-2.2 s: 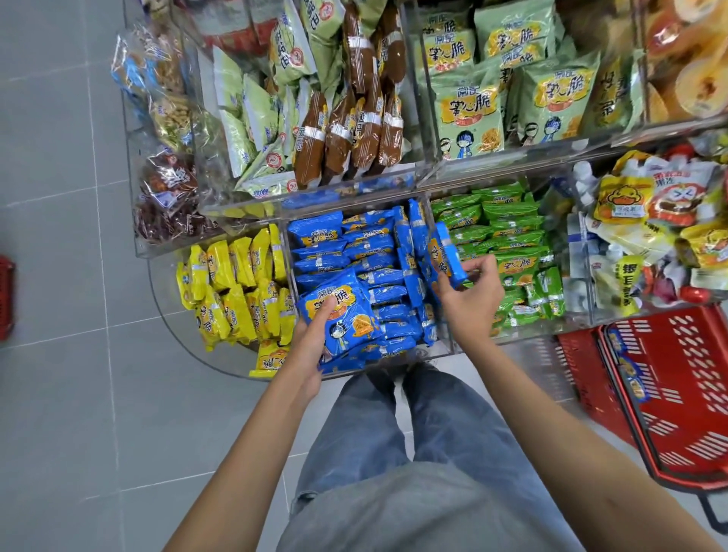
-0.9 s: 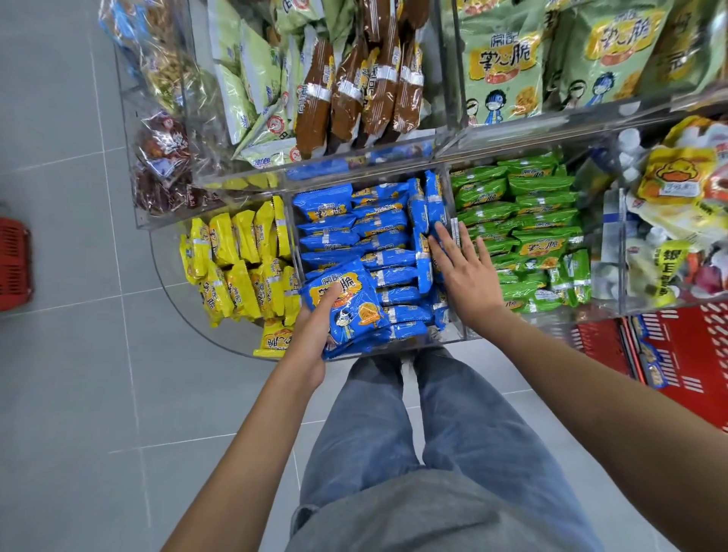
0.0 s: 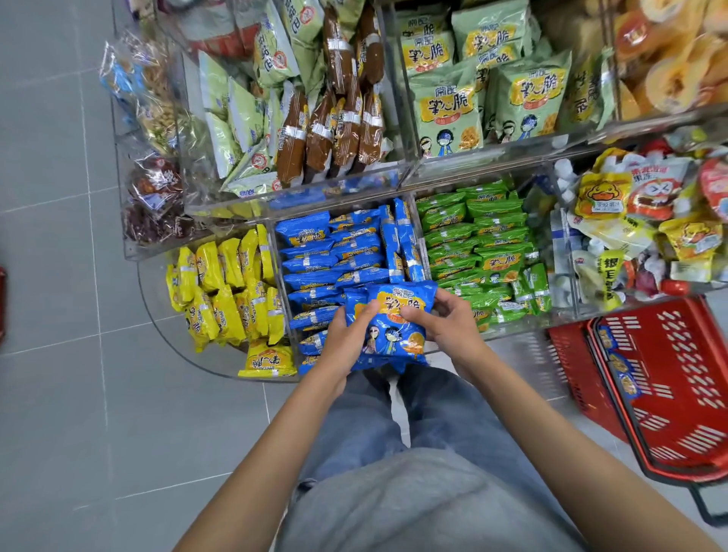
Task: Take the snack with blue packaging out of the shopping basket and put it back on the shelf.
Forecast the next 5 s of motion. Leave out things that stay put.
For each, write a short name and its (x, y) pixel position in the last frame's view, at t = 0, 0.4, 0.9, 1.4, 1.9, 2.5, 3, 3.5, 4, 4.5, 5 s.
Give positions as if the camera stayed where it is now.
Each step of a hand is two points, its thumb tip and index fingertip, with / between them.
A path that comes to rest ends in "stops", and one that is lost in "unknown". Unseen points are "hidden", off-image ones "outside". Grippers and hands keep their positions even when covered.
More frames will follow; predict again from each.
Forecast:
blue snack packet: (400, 319) (437, 309) (409, 314) (412, 317) (412, 323) (412, 331) (412, 328) (411, 322) (412, 327) stops
blue snack packet: (357, 310) (345, 332) (339, 333) (363, 332) (426, 334) (452, 313) (429, 324) stops
left hand: (374, 296)/(352, 299) (334, 312)/(332, 311) (328, 315)/(327, 317) (354, 312)/(352, 310) (403, 307)/(414, 300) (404, 328)/(411, 303) (408, 331)/(401, 302) (415, 322)/(404, 311) (404, 318)/(397, 312) (365, 377)/(362, 366) (507, 423)/(502, 408)
right hand: (399, 312)/(405, 296) (435, 311)/(459, 301) (400, 323)/(414, 306) (397, 321)/(408, 304) (423, 333)/(435, 321) (442, 314)/(450, 304) (437, 322)/(439, 303) (429, 316)/(432, 306) (429, 317)/(433, 304) (461, 357)/(469, 336) outside/(574, 536)

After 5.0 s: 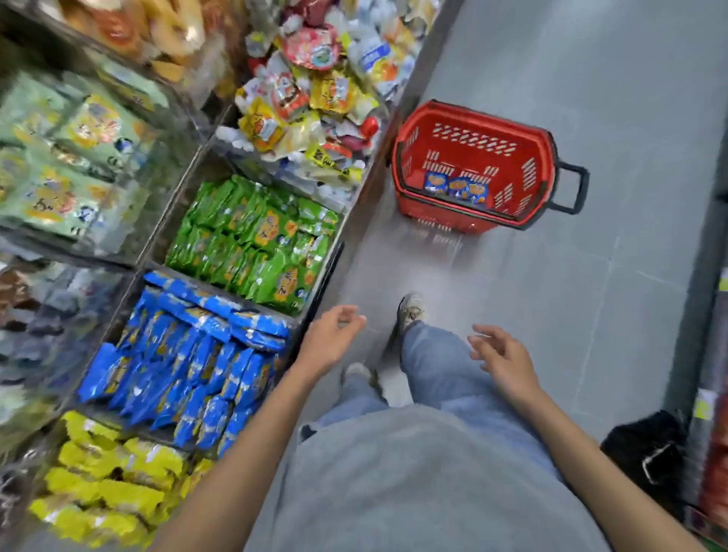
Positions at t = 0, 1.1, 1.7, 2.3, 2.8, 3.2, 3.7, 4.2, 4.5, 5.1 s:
blue snack packet: (477, 195) (477, 195) (470, 215) (473, 208) (438, 189) (432, 193) (436, 187) hidden hidden hidden
blue snack packet: hidden (477, 191) (477, 191) (477, 191) (477, 190) (477, 201) (461, 193) (429, 189) (423, 194) (422, 184)
blue snack packet: (457, 188) (457, 188) (457, 188) (457, 188) (457, 188) (457, 188) (457, 188) (458, 187) (455, 196) (440, 188)
left hand: (362, 320)/(357, 312) (448, 118)/(446, 119) (457, 187)/(455, 187) (448, 189)/(446, 193) (440, 179)/(438, 185) (433, 183)/(432, 188) (439, 179)/(438, 181) (436, 179)/(427, 183) (430, 185)/(421, 189) (435, 168)/(430, 183)
right hand: (472, 341)/(469, 328) (509, 131)/(506, 134) (464, 213)/(478, 218) (470, 204)/(470, 208) (471, 186)/(478, 192) (470, 197)/(478, 203) (461, 188)/(463, 186) (451, 180)/(454, 184) (448, 189)/(464, 193) (440, 180)/(438, 183)

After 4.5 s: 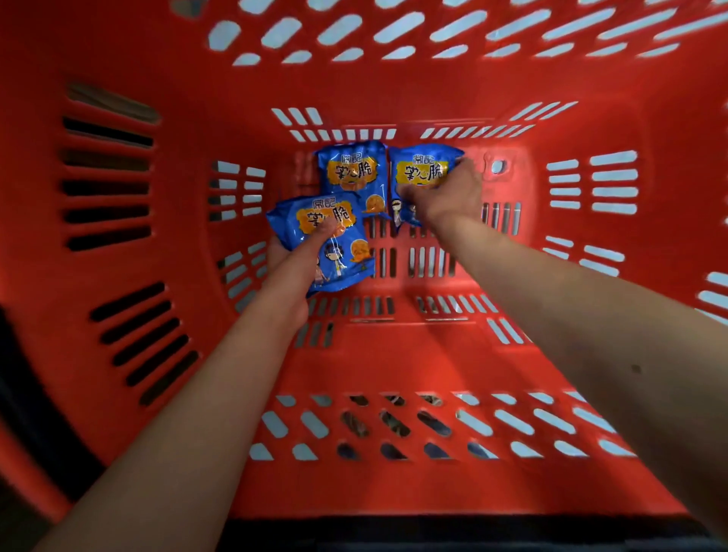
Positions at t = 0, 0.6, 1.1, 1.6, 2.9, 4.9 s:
blue snack packet: (325, 239) (300, 248) hidden hidden hidden hidden
blue snack packet: (421, 182) (368, 227) (322, 255) (319, 260) hidden hidden
blue snack packet: (354, 175) (354, 175) (352, 174) (373, 186) hidden hidden
left hand: (334, 219)/(315, 219) (316, 200)/(328, 224) (323, 241)/(316, 242) (327, 241)/(310, 245) unknown
right hand: (397, 182)/(446, 170) (357, 222)/(355, 216) (347, 174)/(388, 170) (359, 196)/(377, 180) unknown

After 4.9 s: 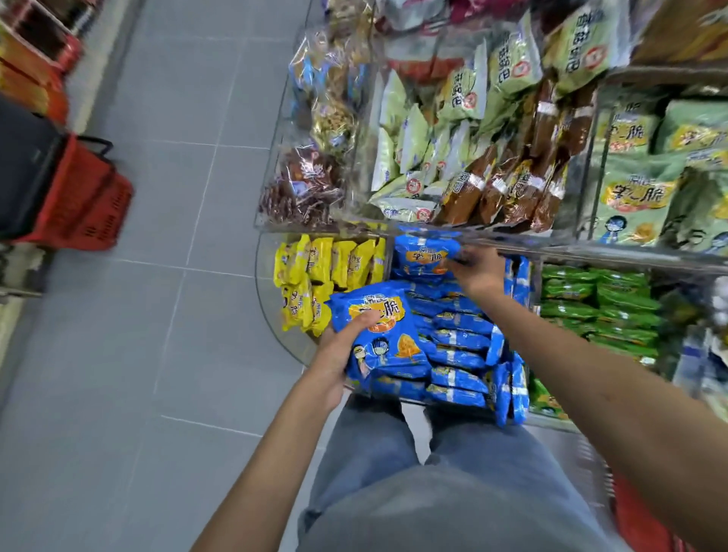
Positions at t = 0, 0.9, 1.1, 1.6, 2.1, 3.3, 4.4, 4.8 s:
blue snack packet: hidden hidden hidden hidden hidden (350, 308) (404, 335) (411, 306)
blue snack packet: hidden (354, 303) (352, 310) (347, 326) (383, 330) (427, 288) (419, 283) (419, 283)
blue snack packet: (379, 328) (417, 307) (451, 282) (424, 275) (424, 265) stops
left hand: (382, 318)/(370, 312) (376, 283)/(370, 286) (364, 297)/(353, 298) (357, 314)/(347, 311) (370, 313)/(379, 317) (362, 307)/(351, 299) (398, 329)/(401, 318) (400, 327)/(386, 295)
right hand: (442, 260)/(448, 261) (406, 298)/(417, 287) (442, 289)/(462, 262) (422, 273)/(452, 265) (386, 334)/(389, 327) (433, 300)/(443, 290) (403, 340)/(411, 331) (417, 315)/(442, 306)

